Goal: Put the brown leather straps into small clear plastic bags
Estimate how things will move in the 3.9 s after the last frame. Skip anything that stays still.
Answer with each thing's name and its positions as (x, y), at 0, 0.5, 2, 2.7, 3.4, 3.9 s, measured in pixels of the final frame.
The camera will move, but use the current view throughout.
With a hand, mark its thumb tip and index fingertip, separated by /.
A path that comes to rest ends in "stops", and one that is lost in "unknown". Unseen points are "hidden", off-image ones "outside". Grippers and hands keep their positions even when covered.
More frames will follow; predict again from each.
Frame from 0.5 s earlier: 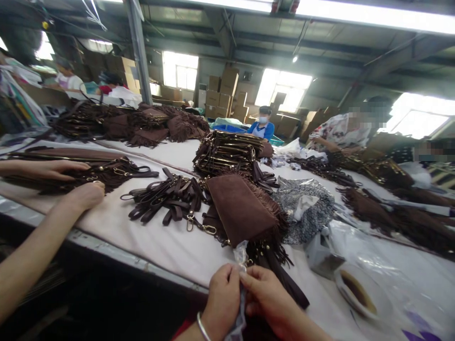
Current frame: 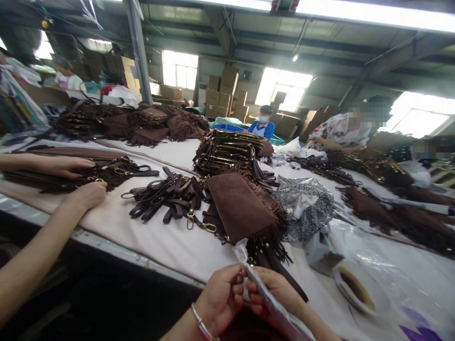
clear plastic sleeve with brown strap: (269, 296) (270, 297) (246, 293) (262, 272) (263, 258) (280, 246)
left hand: (245, 264)/(245, 274) (243, 269)/(241, 277) (250, 268)/(250, 276) (266, 246)/(258, 247) (227, 221)/(224, 225) (245, 204)/(241, 209)
right hand: (249, 273)/(246, 276) (251, 272)/(246, 276) (253, 273)/(247, 279) (294, 292)/(294, 302) (285, 240)/(276, 243) (260, 264)/(255, 266)

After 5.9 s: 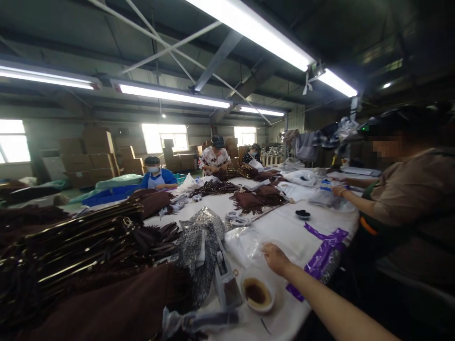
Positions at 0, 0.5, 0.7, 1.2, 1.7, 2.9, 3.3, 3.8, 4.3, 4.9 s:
small clear plastic bag: (257, 250) (254, 251) (260, 256) outside outside outside outside outside outside outside
right hand: (265, 257)/(260, 254) (253, 254)/(254, 252) (265, 257)/(267, 264) outside outside outside outside outside outside outside

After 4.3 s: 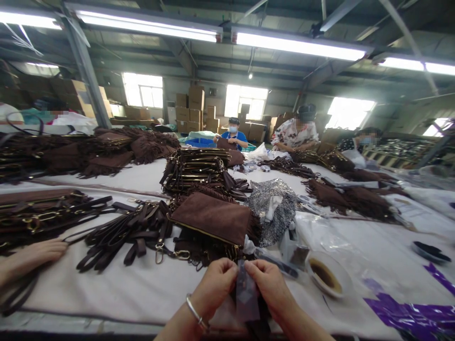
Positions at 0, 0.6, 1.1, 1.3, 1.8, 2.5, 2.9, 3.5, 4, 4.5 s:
small clear plastic bag: (246, 292) (237, 270) (234, 266) (233, 265) (230, 266) (230, 256) (230, 257) (229, 261) (232, 260) (234, 259)
left hand: (242, 265)/(237, 276) (233, 252)/(234, 260) (238, 252)/(240, 262) (238, 248)/(239, 257) (236, 246)/(236, 254) (231, 255)/(237, 262) (230, 262)/(233, 265) (231, 254)/(231, 270) (233, 260)/(234, 273) (238, 258)/(234, 272)
right hand: (244, 261)/(244, 273) (244, 258)/(247, 268) (239, 249)/(242, 261) (246, 250)/(243, 251) (240, 252)/(235, 253) (237, 256)/(235, 257) (234, 254)/(233, 258) (234, 262)/(236, 265) (276, 252)/(267, 244) (300, 238)/(301, 242)

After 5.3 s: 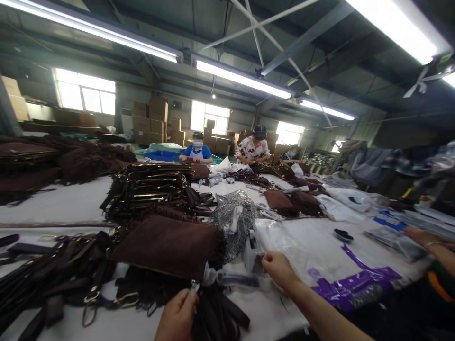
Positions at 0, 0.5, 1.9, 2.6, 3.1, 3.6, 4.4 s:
small clear plastic bag: (193, 290) (192, 294) (190, 302) (187, 308) (184, 317) (183, 311) (184, 315)
left hand: (199, 287)/(195, 307) (195, 293)/(194, 313) (190, 300)/(195, 317) (188, 302)/(189, 318) (189, 314)/(193, 333) (187, 310)/(192, 327) (179, 334)/(190, 330)

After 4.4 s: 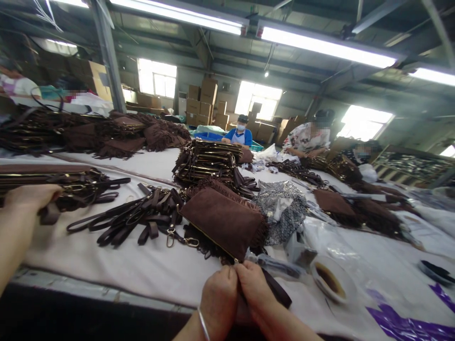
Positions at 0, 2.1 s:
left hand: (231, 278)/(238, 279) (218, 217)/(215, 217)
right hand: (230, 263)/(237, 273) (264, 260)/(261, 256)

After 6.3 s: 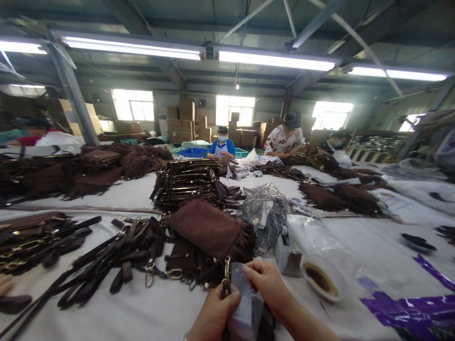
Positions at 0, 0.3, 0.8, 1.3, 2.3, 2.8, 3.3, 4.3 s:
brown leather strap with gold clasp: (226, 292) (225, 296) (226, 300) (231, 312) (229, 284) (228, 292) (228, 291) (238, 293)
clear plastic sleeve: (245, 301) (244, 303) (246, 307) (266, 315) (257, 339) outside outside (247, 317)
left hand: (242, 293)/(236, 296) (242, 299)/(235, 307) (243, 305)/(236, 312) (240, 324)/outside (231, 287)/(232, 288) (243, 313)/(238, 295) (239, 309)/(240, 301) (242, 268)/(246, 275)
right hand: (242, 267)/(243, 277) (249, 267)/(247, 287) (251, 268)/(247, 283) (258, 281)/(267, 301) (252, 307)/(254, 327) unknown

